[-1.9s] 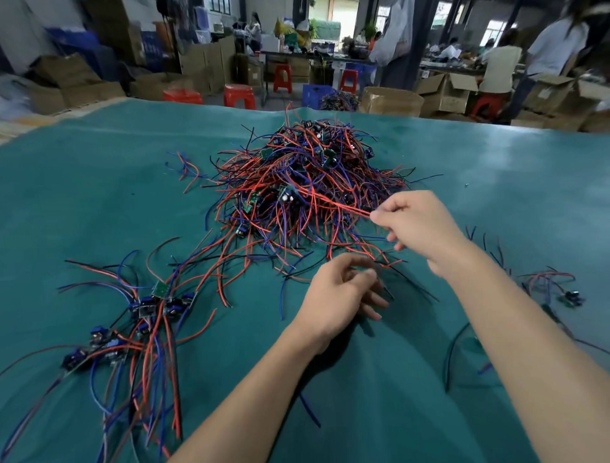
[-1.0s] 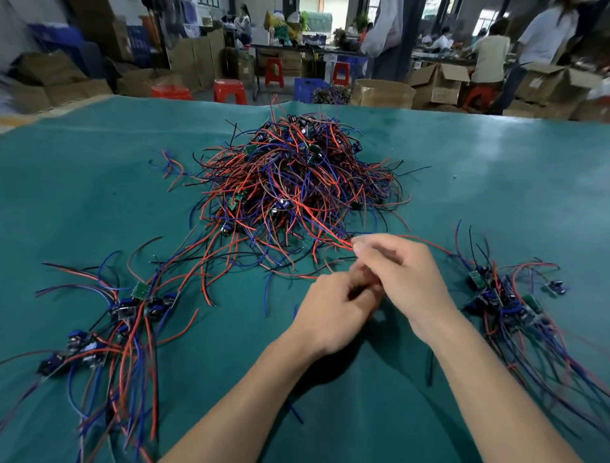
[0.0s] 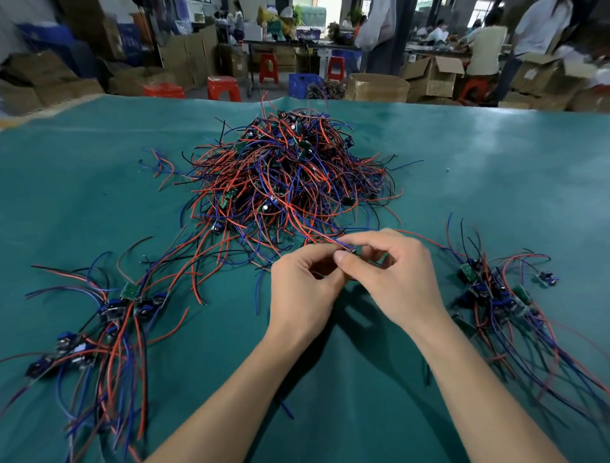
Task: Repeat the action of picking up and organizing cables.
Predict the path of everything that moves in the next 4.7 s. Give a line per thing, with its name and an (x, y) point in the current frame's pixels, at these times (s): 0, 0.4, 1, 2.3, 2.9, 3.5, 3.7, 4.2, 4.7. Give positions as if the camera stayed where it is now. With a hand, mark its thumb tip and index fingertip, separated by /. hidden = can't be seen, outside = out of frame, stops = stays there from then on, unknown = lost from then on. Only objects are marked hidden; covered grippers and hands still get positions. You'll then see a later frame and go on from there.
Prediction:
small circuit board with red and blue wires: (355, 250) (421, 208) (365, 255) (357, 242) (372, 178) (149, 289) stops
small circuit board with red and blue wires: hidden hidden hidden hidden hidden hidden (330, 182) (322, 214) (348, 253)
left hand: (350, 264)/(358, 253) (338, 264)/(346, 252) (362, 250)/(368, 260) (352, 260)/(366, 271) (366, 283)/(377, 291) (361, 283)/(371, 284) (359, 283)/(371, 282) (326, 238)/(342, 244) (351, 262)/(349, 259)
right hand: (337, 256)/(335, 242) (428, 203)/(435, 195) (367, 244)/(365, 233) (356, 241)/(360, 257) (369, 150)/(358, 177) (333, 187)/(335, 179) (341, 180)/(335, 181) (369, 278)/(356, 267) (358, 251)/(363, 259)

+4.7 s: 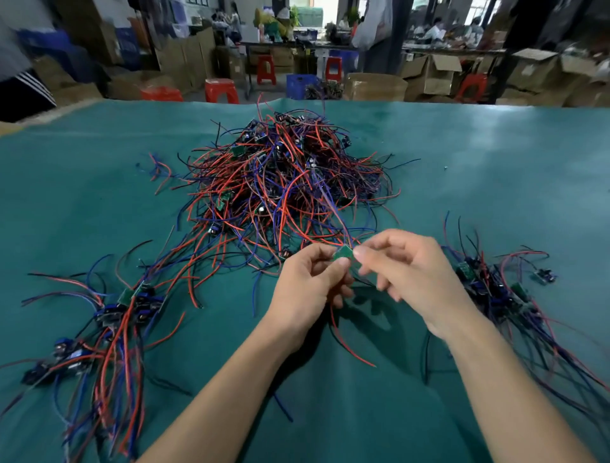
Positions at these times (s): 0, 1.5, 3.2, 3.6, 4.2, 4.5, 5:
small circuit board with red and blue wires: (344, 254) (342, 246) (129, 276) (105, 294) stops
left hand: (347, 262)/(345, 260) (339, 237)/(365, 255) unknown
right hand: (353, 251)/(358, 260) (379, 217)/(365, 243) (152, 261)/(146, 255) (221, 160)/(209, 161) (323, 177)/(308, 169) (332, 178)/(325, 148) (323, 179)/(321, 172)

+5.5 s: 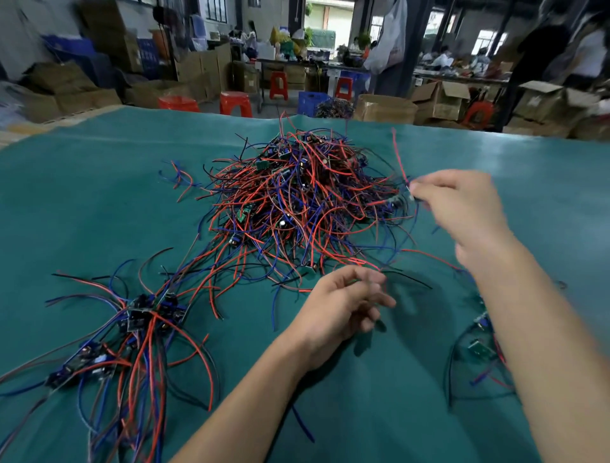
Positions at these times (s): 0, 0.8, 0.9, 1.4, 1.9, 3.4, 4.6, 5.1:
small circuit board with red and blue wires: (412, 194) (396, 264) (402, 266) (381, 264) (444, 250) (384, 267) (560, 336) (560, 336)
small circuit board with red and blue wires: (394, 202) (370, 259) (373, 270) (379, 299) (365, 300) hidden (399, 250) (397, 252)
left hand: (381, 290)/(387, 281) (365, 280)/(366, 258) (366, 278)/(365, 258) (372, 284)/(374, 277) (336, 263)/(323, 225) (379, 289)/(384, 300) (334, 272)/(338, 272) (371, 279)/(369, 283)
right hand: (409, 186)/(406, 188) (386, 267)/(392, 257) (394, 267)/(401, 263) (377, 265)/(375, 258) (443, 235)/(434, 238) (372, 266)/(376, 274) (394, 257)/(404, 249) (397, 258)/(408, 236)

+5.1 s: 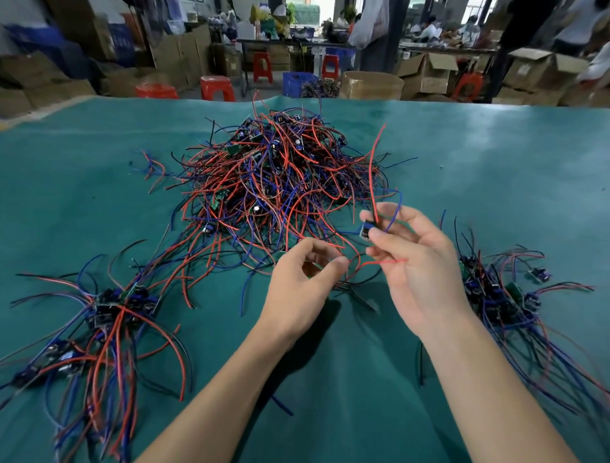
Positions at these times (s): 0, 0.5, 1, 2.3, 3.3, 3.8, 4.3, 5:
small circuit board with red and blue wires: (368, 229) (339, 248) (342, 249) (393, 221) hidden hidden hidden hidden
loose red and black wires: hidden hidden hidden hidden hidden (329, 240) (377, 265) (384, 301)
left hand: (344, 259)/(341, 262) (335, 248)/(344, 244) (336, 246)/(341, 254) (355, 277)/(358, 284) (304, 258)/(313, 257) (306, 262)/(315, 257) (308, 258)/(311, 250) (308, 251)/(311, 248)
right hand: (369, 236)/(378, 212) (339, 252)/(337, 240) (350, 243)/(346, 242) (375, 224)/(381, 228) (331, 271)/(327, 262) (305, 216)/(322, 213) (337, 236)/(347, 246) (323, 220)/(332, 232)

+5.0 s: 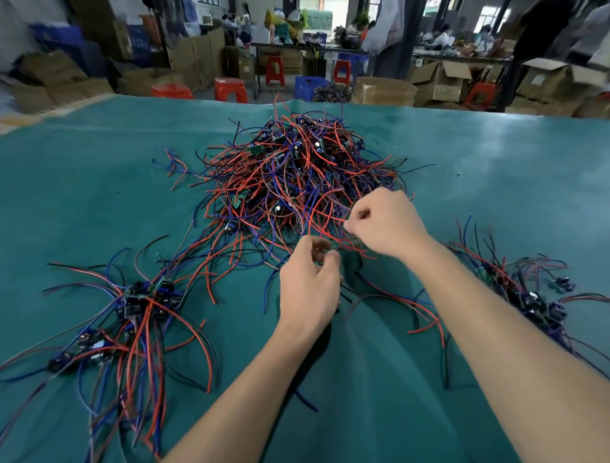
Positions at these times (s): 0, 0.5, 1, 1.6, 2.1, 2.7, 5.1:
small circuit board with red and blue wires: (334, 218) (342, 244) (366, 254) (410, 247) (435, 244) (379, 268) (138, 291)
left hand: (331, 252)/(334, 250) (335, 248)/(339, 258) (362, 263)/(366, 275) (350, 256)/(356, 258) (340, 235)/(329, 266) (374, 272)/(384, 276) (369, 282)/(372, 286)
right hand: (344, 222)/(353, 234) (353, 301)/(356, 307) (366, 241)/(362, 257) (413, 244)/(407, 230) (431, 241)/(413, 221) (382, 256)/(368, 250) (283, 213)/(305, 227)

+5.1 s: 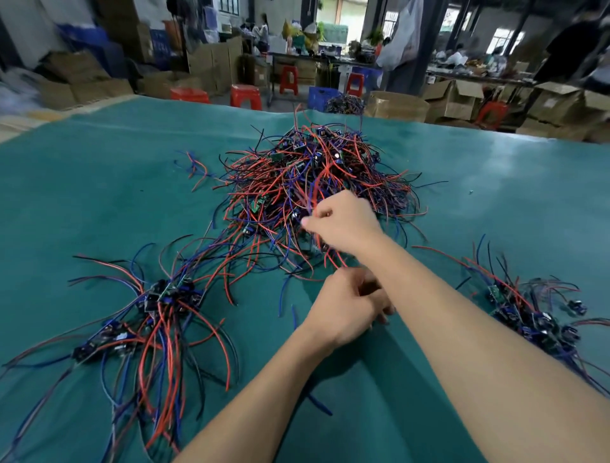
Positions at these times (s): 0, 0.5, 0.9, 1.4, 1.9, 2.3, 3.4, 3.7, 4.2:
small circuit board with red and blue wires: (298, 219) (387, 257) (363, 264) (368, 271) (391, 276) (405, 286) (528, 189) (225, 206) (157, 286)
left hand: (384, 293)/(386, 298) (370, 258)/(380, 264) (364, 262)/(369, 262) (375, 264)/(379, 270) (391, 279)/(395, 291) (399, 291)/(403, 304) (389, 291)/(401, 306) (381, 293)/(391, 301) (382, 298)/(395, 308)
right hand: (302, 220)/(323, 235) (408, 232)/(402, 233) (376, 265)/(386, 254) (377, 268)/(381, 258) (398, 253)/(396, 267) (472, 237)/(466, 250) (524, 195)/(519, 195) (232, 203)/(228, 221) (329, 239)/(330, 222)

